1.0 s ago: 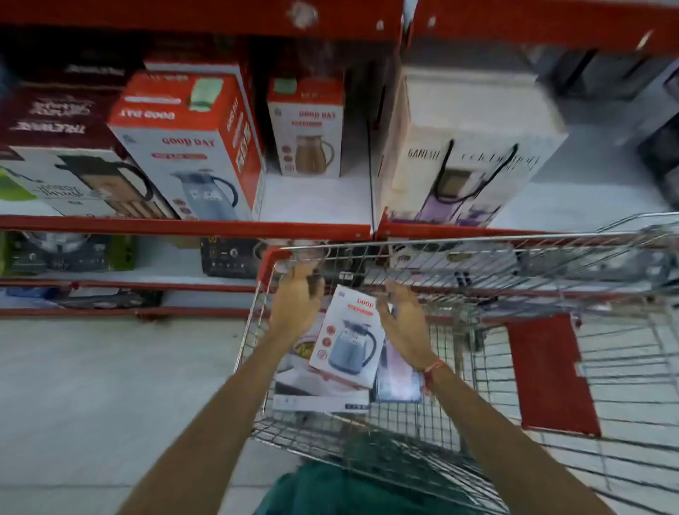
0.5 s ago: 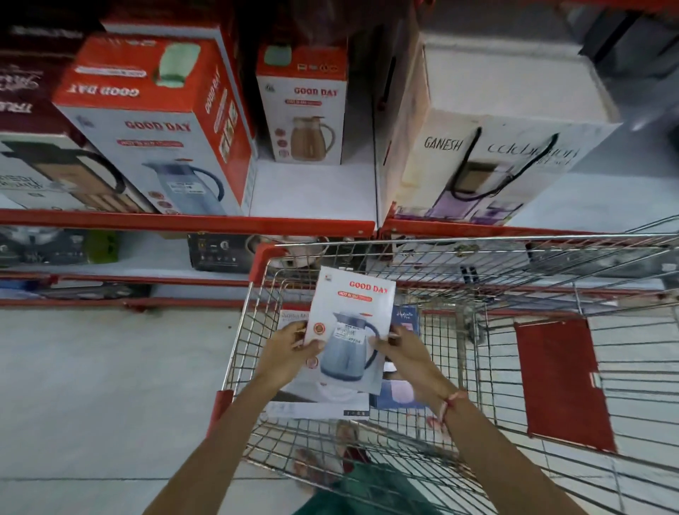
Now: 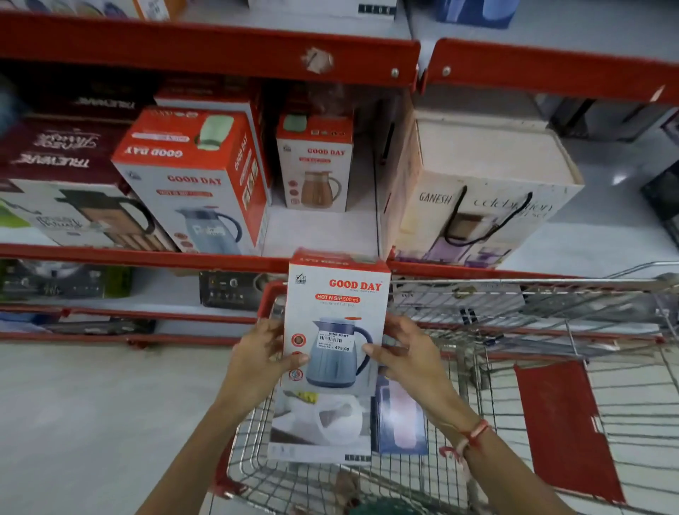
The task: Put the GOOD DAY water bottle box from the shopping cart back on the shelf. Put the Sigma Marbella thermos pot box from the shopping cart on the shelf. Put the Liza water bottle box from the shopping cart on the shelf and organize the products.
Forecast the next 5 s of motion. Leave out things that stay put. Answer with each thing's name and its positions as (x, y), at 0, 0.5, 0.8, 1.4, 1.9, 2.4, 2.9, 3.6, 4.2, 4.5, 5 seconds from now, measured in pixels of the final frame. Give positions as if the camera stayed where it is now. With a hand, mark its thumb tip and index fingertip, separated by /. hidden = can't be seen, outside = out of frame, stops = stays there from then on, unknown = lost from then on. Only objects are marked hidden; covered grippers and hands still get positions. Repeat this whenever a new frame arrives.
small red and white GOOD DAY flask box: (335, 324) (313, 198) stops
Sigma Marbella casserole box: (320, 423) (320, 423) (320, 423) (323, 387) (323, 381) (332, 380) (335, 101) outside outside stops
left hand: (305, 361)/(293, 330) (292, 233)/(271, 201) (287, 237)/(269, 209) (294, 380)/(283, 359) (286, 390)/(280, 387) (267, 389)/(268, 368) (229, 178)/(207, 101) outside outside (331, 123)/(338, 107) (382, 345)/(378, 341)
right hand: (364, 345)/(374, 317) (339, 229)/(354, 207) (338, 234)/(349, 215) (354, 387)/(363, 381) (355, 384)/(360, 376) (407, 369)/(409, 324) (459, 168)/(486, 86) outside outside (487, 115)/(478, 110) (429, 356)/(427, 350)

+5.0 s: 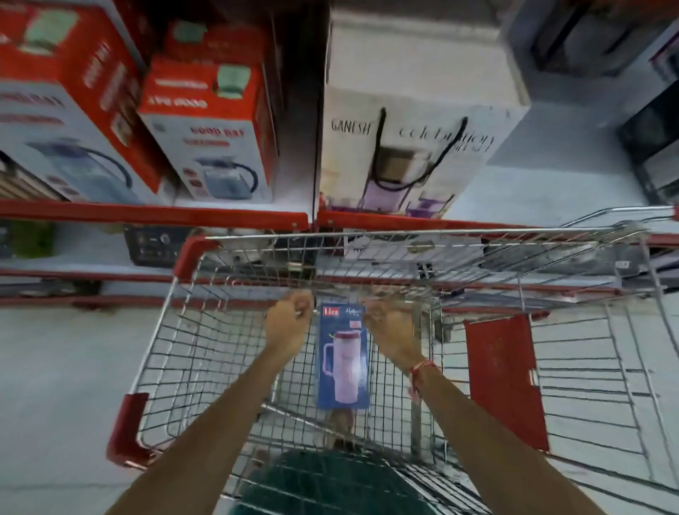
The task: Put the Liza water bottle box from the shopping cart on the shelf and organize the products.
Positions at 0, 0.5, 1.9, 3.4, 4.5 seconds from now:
blue Liza box with pink tumbler picture: (344, 356) (343, 351) outside outside outside
left hand: (311, 304)/(310, 299) (332, 364)/(330, 352) outside outside outside
right hand: (362, 314)/(363, 308) (347, 348)/(345, 339) unknown

